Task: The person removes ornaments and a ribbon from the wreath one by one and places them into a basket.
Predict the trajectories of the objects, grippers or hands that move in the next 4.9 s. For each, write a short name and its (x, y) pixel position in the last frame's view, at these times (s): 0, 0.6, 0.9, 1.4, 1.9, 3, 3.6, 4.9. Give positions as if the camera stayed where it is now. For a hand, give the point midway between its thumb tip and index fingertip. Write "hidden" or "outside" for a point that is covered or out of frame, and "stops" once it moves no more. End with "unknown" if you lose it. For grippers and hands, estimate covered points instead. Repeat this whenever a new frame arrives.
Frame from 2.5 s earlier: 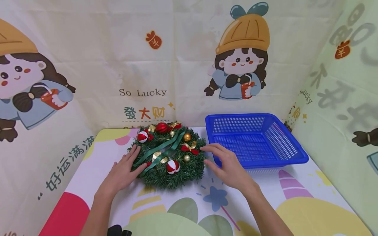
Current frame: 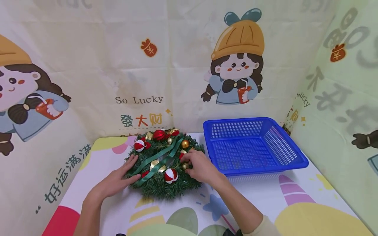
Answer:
small pale gold ball ornament: (185, 167) (185, 166) (185, 166) (188, 162) (191, 160) (201, 154) (212, 149) (219, 162)
right hand: (183, 169) (183, 170) (184, 169) (187, 165) (189, 162) (201, 156) (212, 151) (220, 164)

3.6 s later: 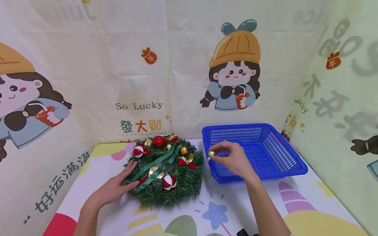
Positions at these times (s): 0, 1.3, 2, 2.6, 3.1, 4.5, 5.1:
small pale gold ball ornament: (211, 154) (218, 168) (219, 172) stops
right hand: (211, 156) (219, 169) (218, 173) (218, 173) (219, 171) (211, 149) (200, 152)

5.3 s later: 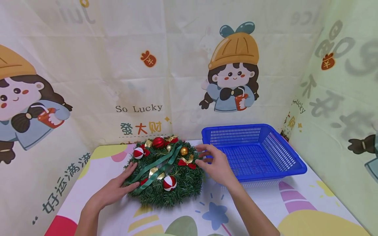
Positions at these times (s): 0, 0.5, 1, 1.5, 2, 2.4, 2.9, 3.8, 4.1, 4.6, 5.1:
red and white ball ornament: (169, 183) (169, 183) (169, 183) (169, 183) (169, 183) (169, 184) (170, 184) (172, 181) (173, 179) (176, 176) (179, 172)
right hand: (195, 156) (183, 164) (174, 173) (170, 181) (168, 183) (167, 185) (168, 186) (170, 183) (172, 181) (175, 177) (178, 174)

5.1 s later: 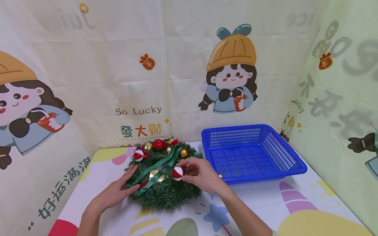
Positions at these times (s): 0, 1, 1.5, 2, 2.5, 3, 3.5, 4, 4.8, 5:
red and white ball ornament: (178, 173) (186, 165) (192, 161) (200, 156) (209, 153) (215, 155) (218, 161) (219, 165) stops
right hand: (178, 175) (187, 167) (193, 162) (201, 156) (211, 154) (217, 156) (219, 163) (220, 167) stops

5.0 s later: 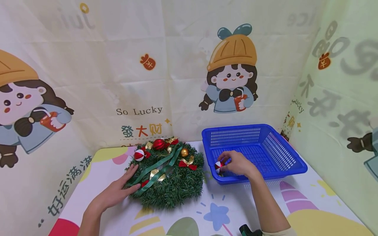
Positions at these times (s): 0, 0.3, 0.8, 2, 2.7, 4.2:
right hand: (220, 168) (219, 167) (220, 167) (220, 165) (215, 153) (183, 149)

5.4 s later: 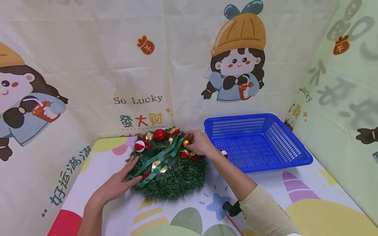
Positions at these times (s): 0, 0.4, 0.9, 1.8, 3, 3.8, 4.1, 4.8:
orange-gold ball ornament: (186, 143) (186, 143) (186, 144) (188, 141) (190, 140) (195, 139) (198, 138) (209, 138)
right hand: (185, 144) (185, 143) (185, 144) (188, 143) (190, 141) (195, 141) (199, 139) (210, 139)

